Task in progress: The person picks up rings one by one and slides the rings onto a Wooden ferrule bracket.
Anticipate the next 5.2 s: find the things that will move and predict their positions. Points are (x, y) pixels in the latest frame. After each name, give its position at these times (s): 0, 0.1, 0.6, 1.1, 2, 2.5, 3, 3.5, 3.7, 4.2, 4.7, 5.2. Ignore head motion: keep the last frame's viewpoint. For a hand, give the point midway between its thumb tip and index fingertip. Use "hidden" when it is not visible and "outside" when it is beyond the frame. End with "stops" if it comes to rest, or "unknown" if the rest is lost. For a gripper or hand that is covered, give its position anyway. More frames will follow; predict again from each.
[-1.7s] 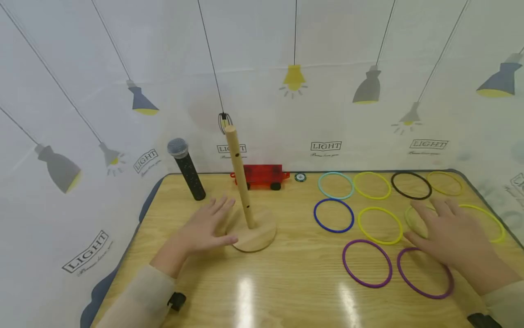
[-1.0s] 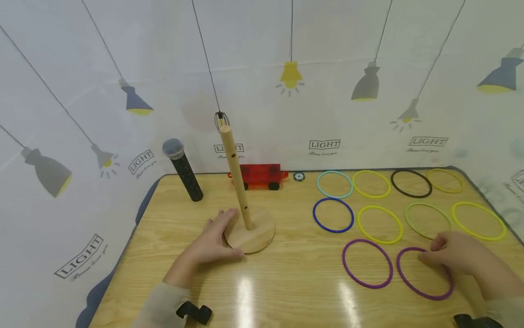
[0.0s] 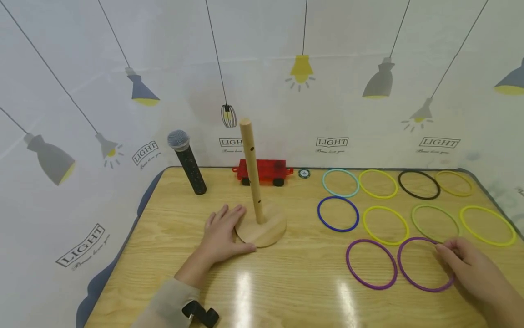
purple plastic ring: (426, 264) (425, 261) (417, 244) (381, 210) (302, 149) (273, 127) (258, 142) (262, 186) (261, 204) (266, 224) stops
right hand: (432, 246) (433, 246) (424, 230) (389, 203) (315, 138) (290, 119) (275, 132) (275, 172) (272, 188) (274, 208) (280, 209) (281, 208)

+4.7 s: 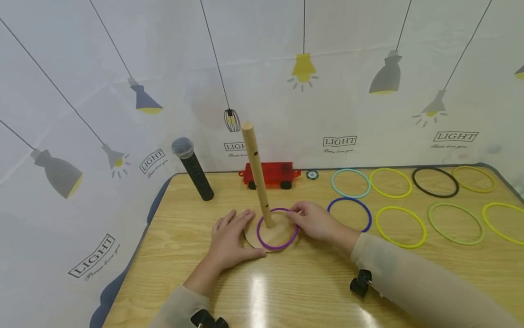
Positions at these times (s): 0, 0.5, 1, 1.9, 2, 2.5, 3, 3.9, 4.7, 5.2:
purple plastic ring: (386, 269) (386, 269) (386, 269) (386, 269) (386, 269) (402, 276) (416, 288) (401, 268) (344, 216) (330, 191)
right hand: (287, 212) (289, 212) (318, 246) (411, 261) (407, 260) (412, 261) (423, 265) (407, 245) (353, 193) (342, 168)

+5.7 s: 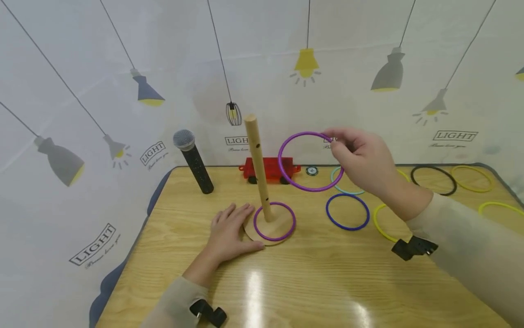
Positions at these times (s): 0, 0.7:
purple plastic ring: (311, 161) (283, 124)
right hand: (324, 140) (299, 104)

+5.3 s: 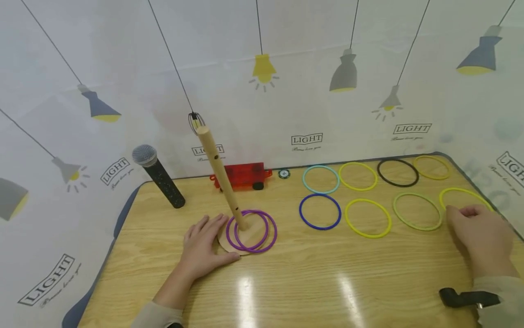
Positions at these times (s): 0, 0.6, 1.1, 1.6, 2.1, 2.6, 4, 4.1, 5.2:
yellow plastic ring: (467, 207) hidden hidden (468, 200) (416, 191) (362, 174) (275, 131) (272, 129) (229, 134)

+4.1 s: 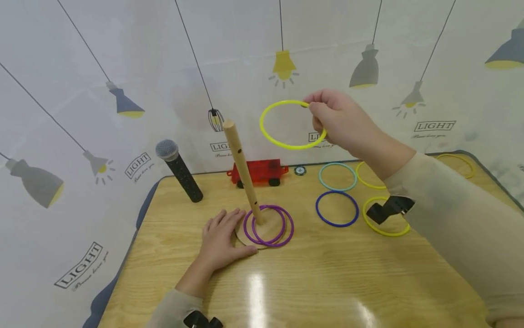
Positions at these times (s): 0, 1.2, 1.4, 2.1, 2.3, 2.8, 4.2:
yellow plastic ring: (293, 125) (251, 130) (248, 144) (258, 212) (262, 223) (268, 222) (267, 222)
right hand: (305, 108) (265, 112) (262, 125) (268, 190) (273, 200) (281, 203) (447, 202)

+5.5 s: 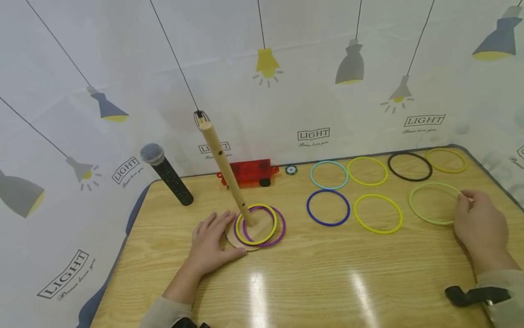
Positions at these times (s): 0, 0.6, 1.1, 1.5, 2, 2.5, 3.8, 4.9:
light green plastic ring: (436, 203) (436, 204) (442, 198) (436, 195) (412, 186) (378, 174) (261, 148) (228, 128)
right hand: (459, 194) (462, 196) (463, 190) (448, 185) (425, 179) (393, 161) (274, 126) (248, 101)

